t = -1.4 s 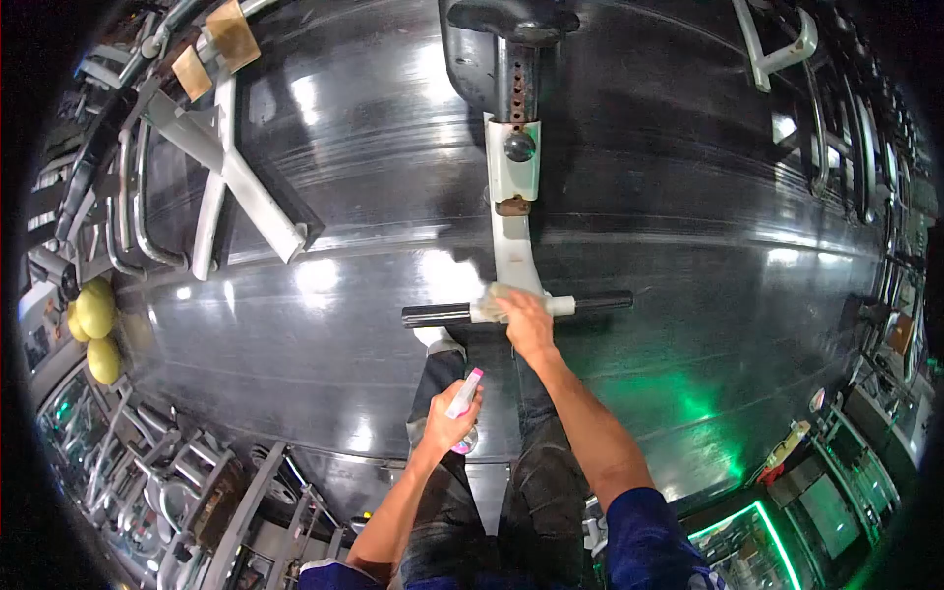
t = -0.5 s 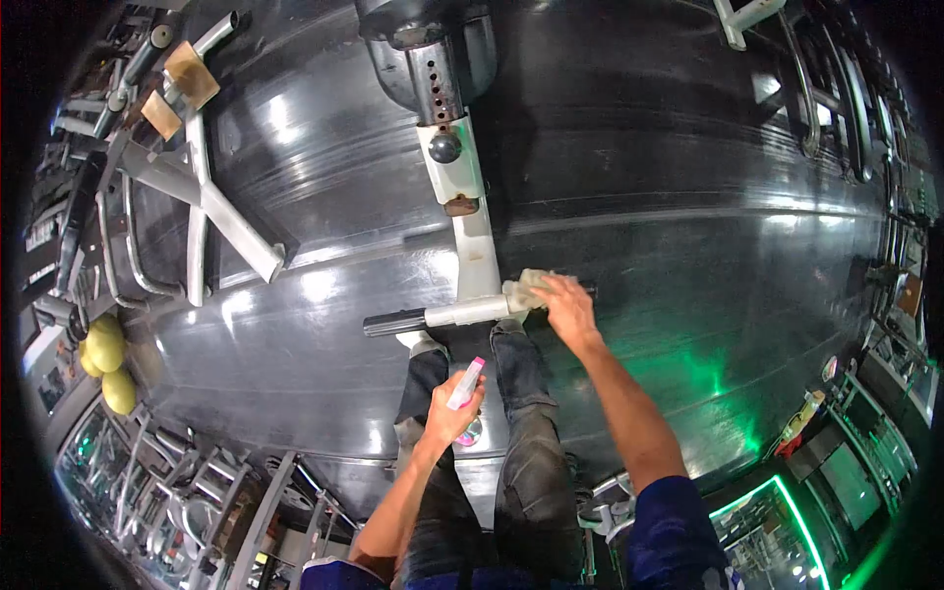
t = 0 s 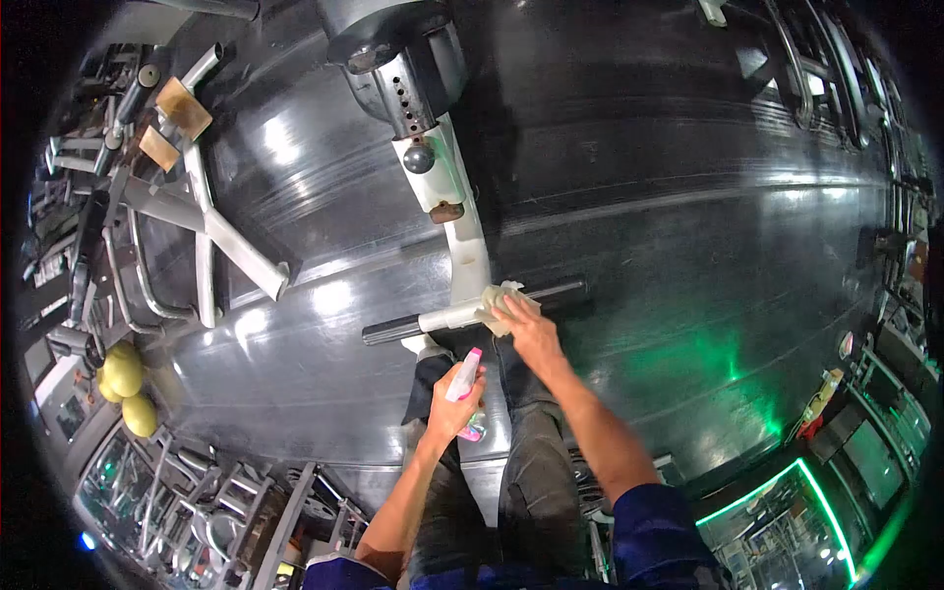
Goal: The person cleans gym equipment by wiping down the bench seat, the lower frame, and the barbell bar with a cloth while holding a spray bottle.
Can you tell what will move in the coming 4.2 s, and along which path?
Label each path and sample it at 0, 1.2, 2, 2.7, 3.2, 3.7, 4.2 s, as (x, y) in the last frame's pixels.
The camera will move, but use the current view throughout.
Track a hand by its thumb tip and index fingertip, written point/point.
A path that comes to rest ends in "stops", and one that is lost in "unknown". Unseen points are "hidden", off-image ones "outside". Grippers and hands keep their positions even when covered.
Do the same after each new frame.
spray bottle with pink and white nozzle: (468, 395) (455, 415) (462, 410) (468, 412) (462, 407) (440, 378) (439, 360)
khaki cleaning cloth: (501, 307) (585, 276) (529, 332) (507, 328) (551, 313) (555, 320) (528, 246)
left hand: (483, 380)/(481, 370) (474, 401)/(472, 390) (482, 395)/(479, 386) (484, 398)/(482, 385) (479, 389)/(475, 380) (451, 347)/(451, 343) (450, 333)/(451, 329)
right hand: (518, 327)/(494, 309) (597, 287)/(596, 272) (540, 339)/(537, 333) (504, 329)/(506, 323) (557, 308)/(568, 304) (569, 323)/(561, 313) (535, 249)/(529, 241)

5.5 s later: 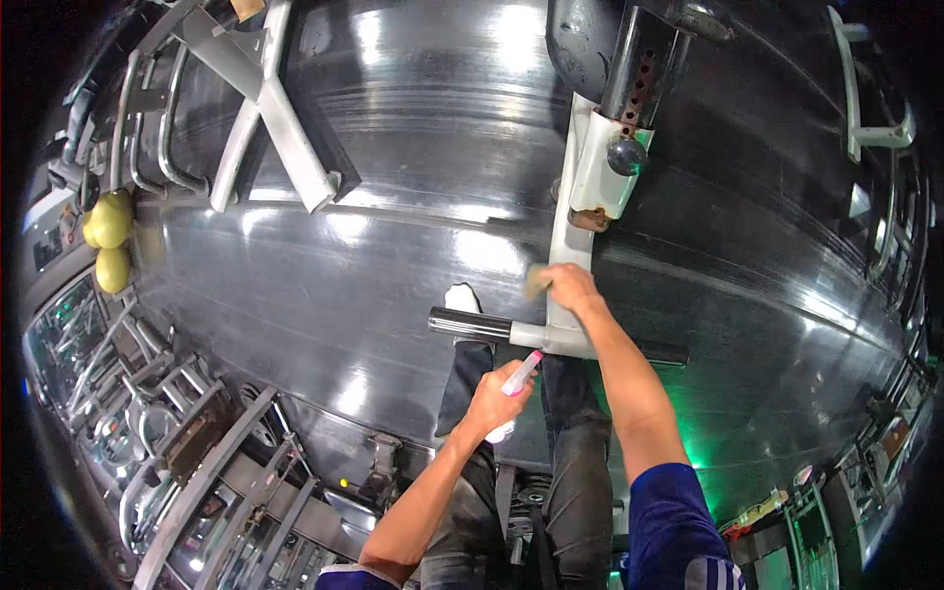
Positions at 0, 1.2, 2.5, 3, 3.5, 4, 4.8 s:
spray bottle with pink and white nozzle: (510, 395) outside hidden hidden hidden hidden hidden
khaki cleaning cloth: (537, 280) outside hidden hidden hidden hidden hidden
right hand: (557, 287)/(540, 278) outside unknown

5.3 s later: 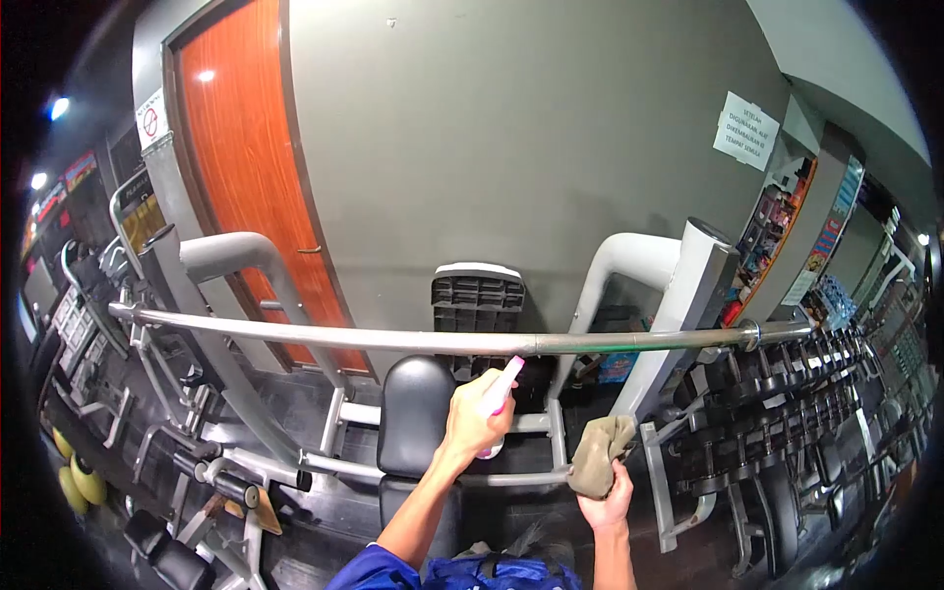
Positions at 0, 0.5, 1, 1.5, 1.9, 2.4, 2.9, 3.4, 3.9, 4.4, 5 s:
spray bottle with pink and white nozzle: (496, 404) (473, 442) (449, 499) (452, 512) (456, 506) (473, 514) (487, 512) (469, 504) (457, 506) (457, 514) (459, 518)
khaki cleaning cloth: (600, 453) (531, 348) (569, 376) (499, 370) (624, 358) (519, 318) (528, 381) (554, 324) (590, 359) (538, 392) (508, 383)
left hand: (506, 393)/(512, 381) (483, 436)/(489, 426) (463, 492)/(466, 478) (465, 506)/(468, 486) (472, 501)/(474, 488) (485, 510)/(488, 499) (498, 508)/(502, 497) (487, 499)/(489, 487) (477, 500)/(476, 485) (475, 507)/(477, 495) (477, 512)/(477, 502)
right hand: (617, 458)/(600, 441) (547, 373)/(541, 345) (575, 397)/(572, 373) (491, 377)/(491, 360) (616, 379)/(624, 359) (532, 330)/(531, 316) (552, 403)/(540, 367) (571, 352)/(560, 320) (600, 378)/(608, 341) (559, 412)/(552, 384) (523, 377)/(518, 363)

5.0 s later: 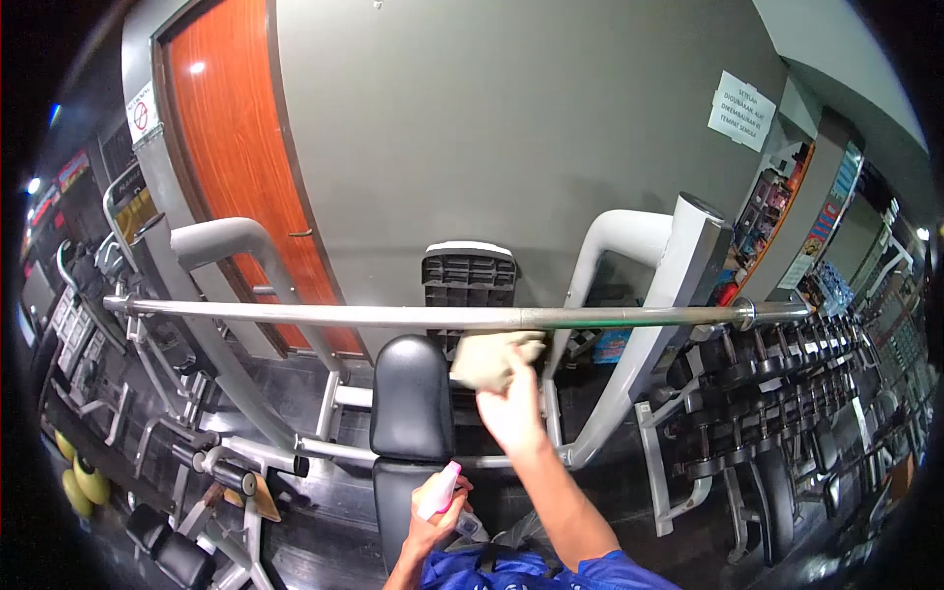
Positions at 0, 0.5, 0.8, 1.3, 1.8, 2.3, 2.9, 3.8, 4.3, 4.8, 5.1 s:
spray bottle with pink and white nozzle: (445, 499) (442, 496) (445, 494) (454, 490) (444, 491) (447, 492) (452, 493) (456, 489) (459, 490) (460, 489) (469, 487)
khaki cleaning cloth: (493, 358) (591, 286) (561, 324) (584, 373) (616, 332) (571, 368) (608, 321) (565, 318) (575, 324) (606, 315) (604, 320)
left hand: (463, 493)/(463, 482) (460, 490)/(460, 480) (464, 489)/(465, 478) (472, 485)/(471, 471) (462, 486)/(461, 474) (465, 488)/(464, 475) (470, 487)/(470, 474) (473, 485)/(474, 472) (476, 485)/(477, 471) (477, 486)/(478, 474) (486, 482)/(487, 473)
right hand: (508, 352)/(504, 338) (600, 321)/(599, 281) (583, 361)/(561, 325) (617, 363)/(597, 337) (656, 255)/(650, 228) (582, 325)/(584, 296) (654, 259)/(645, 250) (560, 316)/(578, 290) (581, 295)/(577, 289) (605, 296)/(608, 273) (604, 328)/(593, 300)

